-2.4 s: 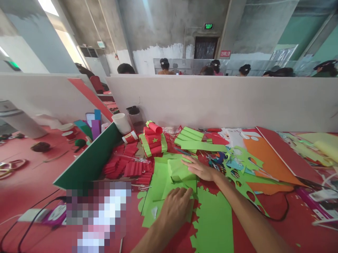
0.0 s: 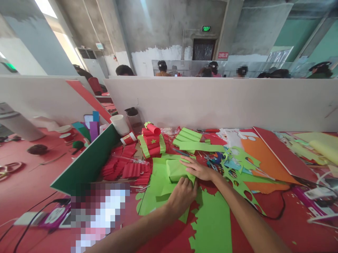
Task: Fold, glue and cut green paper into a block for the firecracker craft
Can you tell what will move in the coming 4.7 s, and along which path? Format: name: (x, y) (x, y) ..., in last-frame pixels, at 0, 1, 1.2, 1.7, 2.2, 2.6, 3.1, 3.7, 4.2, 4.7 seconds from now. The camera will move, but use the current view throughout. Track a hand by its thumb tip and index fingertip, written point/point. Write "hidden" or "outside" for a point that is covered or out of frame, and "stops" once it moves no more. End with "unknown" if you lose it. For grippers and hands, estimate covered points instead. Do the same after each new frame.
left hand: (190, 190)/(193, 185) (197, 195)/(197, 194) (197, 196)/(199, 194) (190, 191)/(189, 189) (190, 190)/(195, 186) (192, 187)/(190, 187) (198, 185)/(197, 185) (194, 197)/(196, 191) (193, 185)/(194, 186) (192, 172)/(190, 173)

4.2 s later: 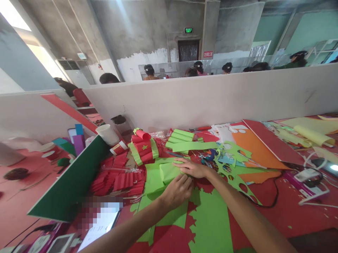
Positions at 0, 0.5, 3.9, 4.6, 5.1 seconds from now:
left hand: (189, 186)/(191, 187) (186, 173)/(184, 174) (180, 170)/(183, 169) (187, 176)/(187, 177) (186, 175)/(185, 175)
right hand: (180, 170)/(173, 165) (181, 167)/(173, 165) (189, 189)/(175, 168) (187, 183)/(174, 171) (186, 179)/(175, 168)

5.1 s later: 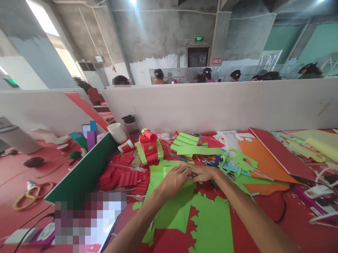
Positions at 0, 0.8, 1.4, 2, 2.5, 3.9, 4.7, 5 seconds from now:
left hand: (189, 178)/(189, 178) (182, 181)/(180, 182) (155, 202)/(159, 185) (157, 183)/(159, 185) (151, 188)/(147, 180) (164, 181)/(160, 181) (164, 175)/(160, 169) (160, 177)/(157, 172)
right hand: (189, 183)/(178, 170) (184, 169)/(175, 163) (181, 167)/(174, 165) stops

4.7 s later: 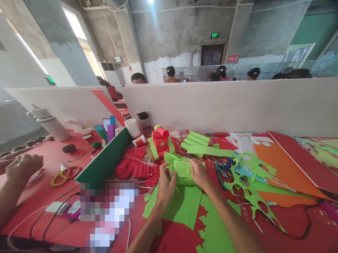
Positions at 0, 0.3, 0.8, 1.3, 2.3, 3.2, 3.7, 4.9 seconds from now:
left hand: (175, 171)/(171, 165) (170, 172)/(167, 167) (181, 170)/(175, 159) (171, 163)/(173, 159) (174, 153)/(176, 157) (181, 154)/(178, 154) (176, 151)/(181, 157) (176, 162)/(178, 156)

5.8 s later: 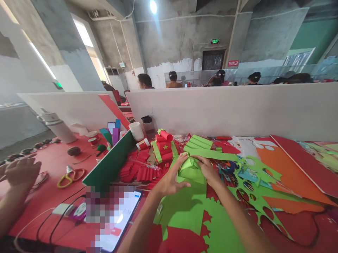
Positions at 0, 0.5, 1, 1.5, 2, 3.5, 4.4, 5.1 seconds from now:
green paper block: (190, 173) (192, 181) (191, 178) (191, 176) (190, 176) (194, 177) stops
left hand: (191, 185)/(187, 155) (189, 198)/(192, 176) (185, 170)/(187, 164) (185, 169)/(187, 161) (184, 167)/(185, 161) (184, 173)/(194, 168) stops
right hand: (197, 161)/(191, 156) (197, 170)/(189, 166) (198, 171)/(190, 167) (197, 170)/(192, 163) (196, 169)/(193, 163) (204, 167)/(198, 163) (207, 179)/(202, 170) (208, 195)/(203, 171)

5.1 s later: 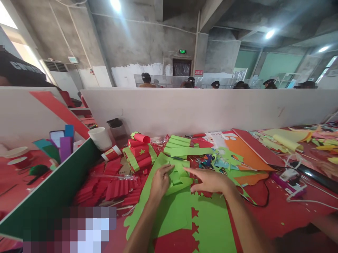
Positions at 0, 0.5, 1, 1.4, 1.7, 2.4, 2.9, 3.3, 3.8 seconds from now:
green paper block: (178, 176) (175, 173) (174, 172) (172, 170) (173, 169) (172, 170) (174, 168) stops
left hand: (166, 175)/(174, 166) (167, 172)/(170, 163) (173, 170)/(173, 159) (175, 170)/(172, 162) (177, 168)/(172, 160) (175, 168)/(172, 159) (174, 170)/(176, 163) (171, 166)/(174, 159) (179, 170)/(175, 161)
right hand: (193, 191)/(185, 168) (181, 165)/(178, 158) (179, 162)/(174, 159) (177, 158)/(171, 159) (176, 158)/(171, 159) (175, 164)/(172, 153) (174, 174)/(179, 158) (175, 170)/(178, 156) (180, 163)/(178, 154)

